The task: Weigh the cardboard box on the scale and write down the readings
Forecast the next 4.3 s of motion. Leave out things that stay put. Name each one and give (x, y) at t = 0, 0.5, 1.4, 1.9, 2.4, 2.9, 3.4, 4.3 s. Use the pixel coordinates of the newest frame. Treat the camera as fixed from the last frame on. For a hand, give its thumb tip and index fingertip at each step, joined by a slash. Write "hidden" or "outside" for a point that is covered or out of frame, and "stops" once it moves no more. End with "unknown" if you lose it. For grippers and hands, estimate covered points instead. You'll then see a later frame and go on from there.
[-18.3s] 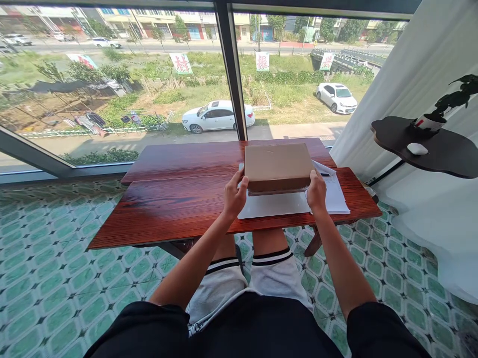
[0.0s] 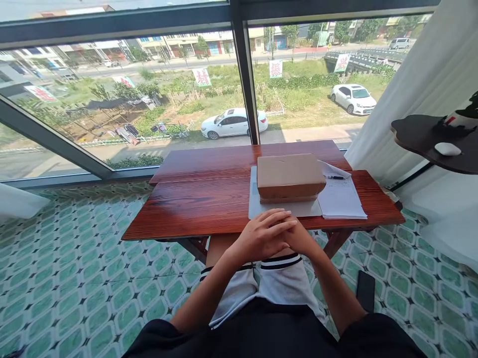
brown cardboard box: (290, 177) (290, 177) (289, 177) (289, 178) (289, 176) (272, 171) (244, 170) (209, 178)
left hand: (287, 244)/(295, 223) (256, 188)/(250, 172) (263, 182)/(261, 173) (262, 182)/(261, 174) (260, 183)/(260, 173) (241, 182)/(240, 170) (210, 184)/(211, 171) (177, 194)/(180, 183)
right hand: (274, 225)/(268, 226) (327, 184)/(331, 171) (322, 181)/(320, 172) (322, 181)/(318, 174) (323, 181)/(321, 172) (308, 176)/(305, 167) (279, 175)/(278, 168) (237, 182)/(243, 175)

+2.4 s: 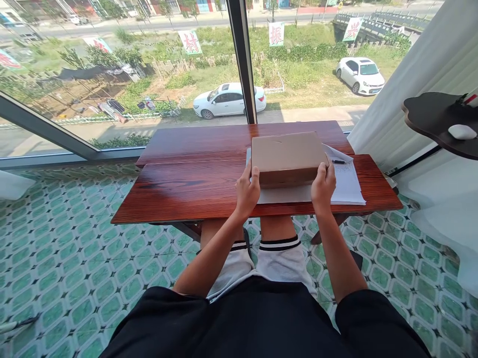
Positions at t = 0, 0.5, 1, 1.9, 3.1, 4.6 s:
brown cardboard box: (288, 159) (269, 153) (239, 152) (202, 160) (206, 167) (206, 167)
left hand: (256, 166)/(256, 156) (234, 165)/(233, 152) (200, 167)/(200, 152) (164, 177)/(166, 165) (170, 180)/(172, 168) (169, 178)/(161, 165)
right hand: (324, 165)/(322, 155) (308, 159)/(306, 149) (276, 158)/(275, 150) (230, 165)/(237, 157) (228, 169)/(237, 161) (231, 170)/(236, 157)

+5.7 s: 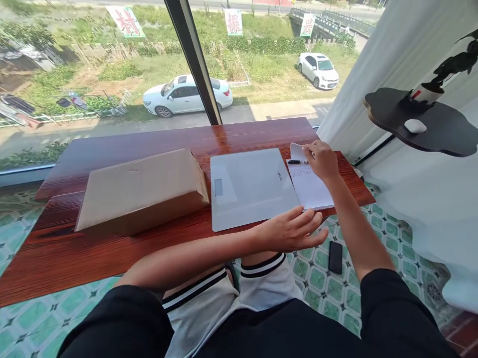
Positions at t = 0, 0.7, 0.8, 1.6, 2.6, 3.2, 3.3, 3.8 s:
black pen: (298, 162) (301, 162) (302, 161) (320, 165) stops
right hand: (304, 149)/(302, 148) (305, 165)/(306, 162) (306, 163)/(307, 162) (316, 155)/(316, 161) (305, 165)/(310, 174) stops

